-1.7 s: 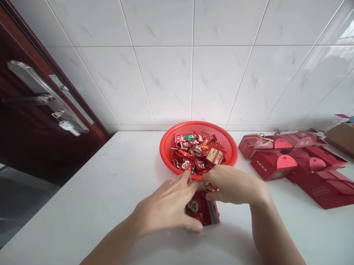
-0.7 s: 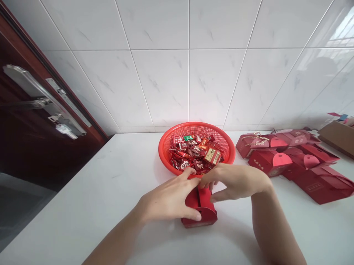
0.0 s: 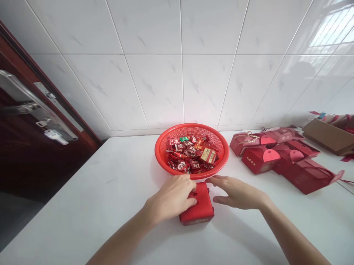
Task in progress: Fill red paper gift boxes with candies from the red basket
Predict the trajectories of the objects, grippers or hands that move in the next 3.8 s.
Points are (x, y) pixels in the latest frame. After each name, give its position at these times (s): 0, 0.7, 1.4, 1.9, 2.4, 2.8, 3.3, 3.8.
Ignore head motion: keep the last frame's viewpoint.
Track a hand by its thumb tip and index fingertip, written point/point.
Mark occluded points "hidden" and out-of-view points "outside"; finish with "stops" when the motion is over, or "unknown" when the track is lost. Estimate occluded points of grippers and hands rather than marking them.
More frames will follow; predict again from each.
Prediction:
red gift box with cord handle: (197, 205) (197, 208) (212, 213) (216, 217) (214, 226) (216, 217) (217, 216) (227, 217)
left hand: (193, 198)/(191, 202) (193, 199)/(186, 203) (217, 201)/(206, 194) (213, 205)/(214, 175) (215, 200)/(216, 203) (204, 221)/(213, 191) (221, 212)/(224, 187) (214, 204)/(221, 191)
right hand: (215, 200)/(205, 188) (211, 192)/(217, 197) (212, 201)/(211, 202) (216, 202)/(211, 189) (209, 227)/(202, 197) (221, 230)/(202, 207) (210, 214)/(207, 211) (240, 185)/(241, 181)

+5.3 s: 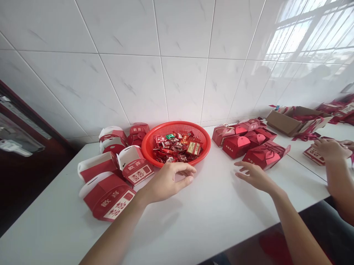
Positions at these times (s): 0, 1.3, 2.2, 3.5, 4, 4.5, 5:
red gift box with white lining: (108, 197) (108, 197) hidden (160, 200) (167, 197) stops
left hand: (195, 178)/(198, 176) (106, 176)/(108, 173) unknown
right hand: (238, 169)/(235, 165) (233, 152)/(233, 152) (189, 177)/(187, 183) (176, 211)/(166, 203) unknown

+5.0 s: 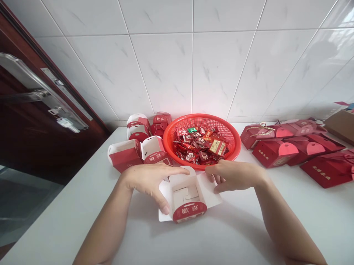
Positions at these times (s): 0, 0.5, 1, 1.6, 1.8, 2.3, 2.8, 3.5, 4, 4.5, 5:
left hand: (169, 215)/(191, 173) (165, 220)/(188, 179) (162, 222)/(184, 179) (165, 218)/(186, 174) (167, 216)/(186, 172) (174, 215)/(186, 171) (184, 193)/(182, 173) (185, 171)/(186, 162) (207, 139)/(208, 135) (204, 144)/(208, 142) (209, 141)/(208, 137)
right hand: (216, 191)/(213, 185) (216, 194)/(214, 188) (213, 196)/(212, 188) (214, 193)/(216, 185) (214, 190)/(217, 184) (206, 195)/(209, 194) (204, 203)/(206, 210) (215, 151)/(217, 154) (208, 156)/(212, 158) (213, 147)/(211, 149) (208, 139)/(205, 139)

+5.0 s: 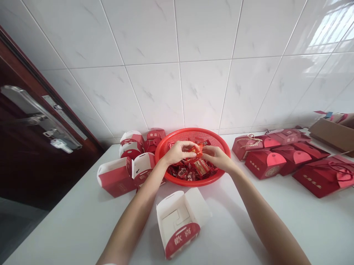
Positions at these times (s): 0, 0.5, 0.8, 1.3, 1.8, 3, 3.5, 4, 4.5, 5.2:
orange-red wrapped candy: (198, 150) (203, 152) (204, 159) (201, 163) hidden hidden hidden hidden hidden hidden
red candy with white label: hidden (194, 148) (194, 148) (195, 148) (197, 144) (204, 143) (205, 142) (205, 142) (206, 142) (201, 147)
dark red candy packet: hidden hidden hidden hidden hidden hidden (193, 144) hidden hidden (196, 137)
left hand: (199, 156)/(199, 152) (188, 161)/(194, 158) (189, 167)/(197, 163) (189, 155)/(195, 153) (202, 141)/(200, 137) (189, 157)/(189, 154) (194, 141)/(190, 146) (197, 142)/(197, 146) unknown
right hand: (198, 154)/(196, 153) (201, 151)/(201, 153) (203, 160)/(205, 163) (200, 165)/(202, 167) (205, 144)/(206, 146) (203, 145)/(204, 144) (203, 143)/(205, 143) (203, 144)/(205, 143) (204, 143)/(207, 143) (200, 148)/(206, 146)

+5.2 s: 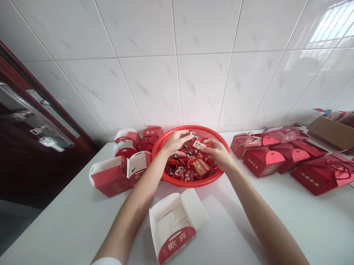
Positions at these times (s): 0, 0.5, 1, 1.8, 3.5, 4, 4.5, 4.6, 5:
red candy with white label: (199, 146) (201, 145) (201, 146) (198, 145) (203, 142) (204, 141) (210, 138) (210, 138) (206, 140)
dark red candy packet: (194, 135) (197, 135) (201, 136) (202, 137) (206, 134) (207, 133) (214, 130) (214, 130) (210, 132)
red polka-dot candy: hidden hidden hidden hidden hidden (188, 143) (182, 131) (183, 130) (183, 133)
left hand: (197, 136)/(196, 137) (200, 143)/(199, 135) (199, 144)/(198, 134) (199, 141)/(198, 134) (182, 136)/(181, 134) (186, 147)/(186, 146) (185, 133)/(182, 132) (186, 132)/(183, 131) (182, 134)/(182, 131)
right hand: (198, 146)/(204, 144) (199, 144)/(203, 141) (203, 139)/(204, 140) (201, 142)/(202, 140) (205, 142)/(207, 138) (205, 142)/(208, 137) (212, 138)/(215, 137) (212, 138)/(216, 137) (207, 140)/(209, 137)

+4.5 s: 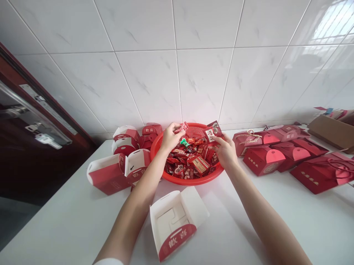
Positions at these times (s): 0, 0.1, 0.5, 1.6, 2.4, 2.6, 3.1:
red gift box with white lining: (174, 222) (174, 222) (174, 222) (173, 226) (167, 231) (176, 228) (181, 224)
orange-red wrapped candy: hidden hidden hidden (202, 156) (195, 196) (195, 194) hidden
red candy with white label: (210, 135) (211, 135) (206, 137) (184, 164) (183, 218) (184, 211) hidden
dark red candy packet: (215, 128) (215, 128) (210, 129) (185, 149) (173, 206) (180, 202) hidden
red polka-dot candy: (182, 128) (182, 127) (183, 130) (162, 232) stops
left hand: (185, 131)/(182, 130) (186, 130)/(183, 129) (182, 132)/(182, 128) (162, 213)/(178, 212) (152, 206)/(145, 213) (170, 198)/(169, 209) (183, 192)/(177, 202)
right hand: (212, 136)/(216, 134) (212, 136)/(216, 135) (207, 137)/(210, 134) (187, 163)/(191, 152) (186, 220)/(175, 212) (191, 209)/(173, 204) (194, 201)/(186, 215)

